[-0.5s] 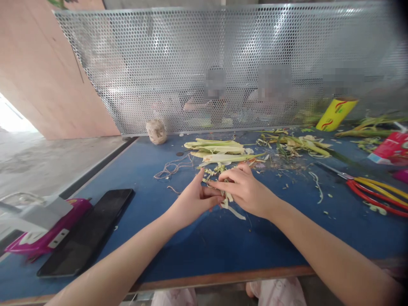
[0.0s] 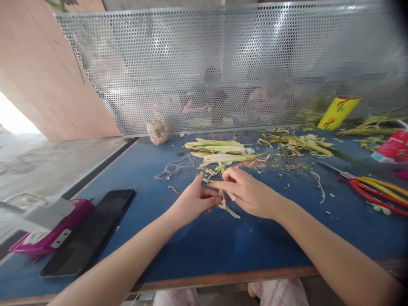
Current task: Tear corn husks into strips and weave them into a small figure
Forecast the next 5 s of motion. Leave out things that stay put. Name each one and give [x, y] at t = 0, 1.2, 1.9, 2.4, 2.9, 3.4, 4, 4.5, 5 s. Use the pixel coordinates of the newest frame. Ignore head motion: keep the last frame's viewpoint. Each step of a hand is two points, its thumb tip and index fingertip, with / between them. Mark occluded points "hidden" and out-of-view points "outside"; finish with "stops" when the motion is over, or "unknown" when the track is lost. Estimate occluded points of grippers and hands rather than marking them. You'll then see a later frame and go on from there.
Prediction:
small woven corn husk piece: [224, 200] [223, 197] [222, 197] [220, 193] [219, 192] [215, 182] [214, 177] [211, 175] [220, 182]
left hand: [225, 200]/[204, 172] [225, 198]/[208, 172] [225, 196]/[208, 171] [223, 190]/[208, 171] [223, 193]/[211, 171] [214, 181]/[211, 168] [211, 179]/[206, 164] [204, 172]/[203, 160] [217, 178]/[203, 159]
right hand: [229, 192]/[210, 188] [222, 194]/[214, 188] [224, 193]/[219, 191] [223, 190]/[219, 191] [222, 196]/[219, 199] [224, 193]/[232, 200] [229, 189]/[235, 202] [225, 190]/[224, 200] [218, 194]/[212, 174]

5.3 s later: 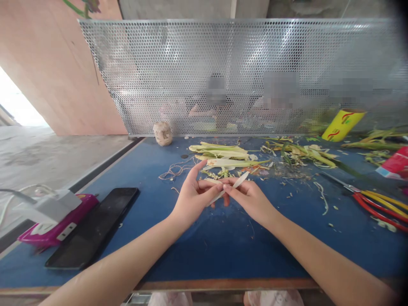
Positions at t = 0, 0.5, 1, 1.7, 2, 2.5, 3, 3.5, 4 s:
small woven corn husk piece: [226, 189] [223, 181] [226, 183] [223, 187] [220, 190] [220, 190] [220, 188] [220, 191] [220, 193]
left hand: [225, 185]/[207, 161] [215, 175]/[194, 153] [225, 194]/[203, 156] [227, 190]/[205, 158] [229, 194]/[207, 160] [226, 195]/[201, 158] [221, 187]/[197, 157] stops
right hand: [222, 187]/[215, 189] [226, 182]/[223, 184] [225, 185]/[224, 185] [227, 186]/[221, 188] [227, 186]/[220, 188] [227, 183]/[220, 181] [232, 188]/[233, 193] [220, 191]/[215, 189] [220, 194]/[219, 194]

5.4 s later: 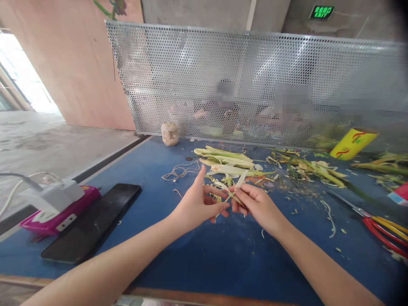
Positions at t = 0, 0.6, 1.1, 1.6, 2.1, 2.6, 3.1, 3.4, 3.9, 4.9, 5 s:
small woven corn husk piece: [230, 195] [228, 195] [229, 200] [222, 196] [227, 194] [225, 194] [225, 197] [226, 203] [226, 202] [224, 204] [223, 204]
left hand: [231, 205]/[202, 165] [230, 198]/[206, 163] [231, 200]/[207, 163] [224, 191]/[207, 172] [225, 196]/[206, 167] [227, 199]/[206, 166] [226, 198]/[207, 170] [227, 201]/[210, 170] [227, 210]/[215, 168] [226, 199]/[212, 168] [227, 196]/[215, 169]
right hand: [234, 188]/[224, 192] [230, 193]/[218, 190] [233, 190]/[228, 207] [233, 210]/[224, 202] [233, 197]/[232, 199] [230, 194]/[236, 185] [236, 199]/[231, 183] [233, 203]/[226, 206] [233, 201]/[233, 196] [231, 203]/[229, 206] [230, 202]/[231, 206]

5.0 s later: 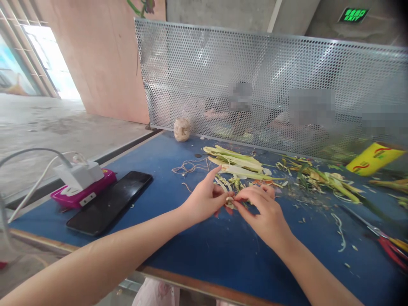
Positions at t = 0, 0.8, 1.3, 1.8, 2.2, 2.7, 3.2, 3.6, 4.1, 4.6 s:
small woven corn husk piece: [229, 201] [237, 211] [236, 210] stops
left hand: [234, 194]/[224, 167] [239, 209]/[229, 170] [237, 206]/[225, 170] [237, 207]/[230, 174] [236, 208]/[232, 179] [237, 207]/[234, 181] [239, 206]/[237, 183] [238, 206]/[235, 181] [237, 207]/[236, 179] [240, 205]/[241, 185]
right hand: [236, 200]/[237, 203] [238, 198]/[235, 195] [240, 203]/[242, 210] [240, 210]/[245, 213] [238, 214]/[241, 217] [239, 208]/[243, 212] [238, 211]/[242, 216] [236, 212]/[241, 215] [237, 211]/[239, 215] [236, 212]/[237, 213]

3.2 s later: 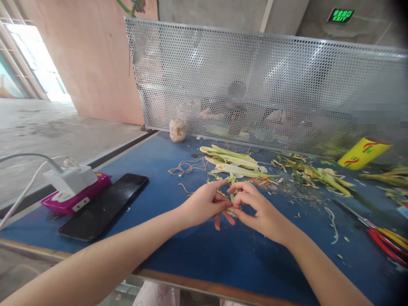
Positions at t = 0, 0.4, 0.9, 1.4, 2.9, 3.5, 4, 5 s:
small woven corn husk piece: [231, 207] [231, 208] [230, 207] [232, 207] [234, 203] [233, 194] [227, 191] [232, 203]
left hand: [237, 205]/[234, 182] [235, 205]/[232, 180] [234, 206]/[233, 178] [237, 204]/[238, 184] [234, 202]/[229, 179] [232, 200]/[224, 178] [224, 188]/[218, 172] [237, 202]/[231, 178]
right hand: [236, 210]/[239, 214] [234, 211]/[239, 213] [234, 209]/[237, 213] [234, 211]/[235, 212] [235, 209]/[231, 201] [238, 204]/[230, 201] [233, 218]/[225, 215] [234, 198]/[233, 195]

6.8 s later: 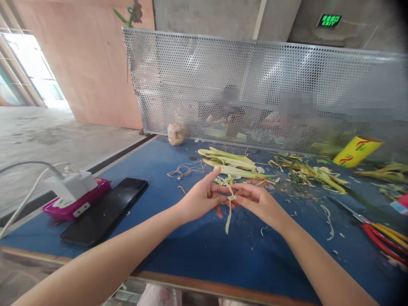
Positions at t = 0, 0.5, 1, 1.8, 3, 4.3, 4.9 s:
small woven corn husk piece: [231, 199] [230, 200] [231, 194] [233, 194] [225, 206] [226, 199] [229, 200]
left hand: [232, 199]/[222, 166] [230, 200]/[209, 156] [231, 201]/[210, 159] [230, 206]/[211, 160] [229, 190]/[211, 159] [231, 202]/[214, 165] [232, 204]/[212, 165]
right hand: [234, 196]/[226, 188] [230, 202]/[224, 203] [230, 199]/[232, 202] [230, 199]/[234, 200] [223, 210]/[232, 217] [238, 189]/[233, 183] [236, 193]/[229, 191]

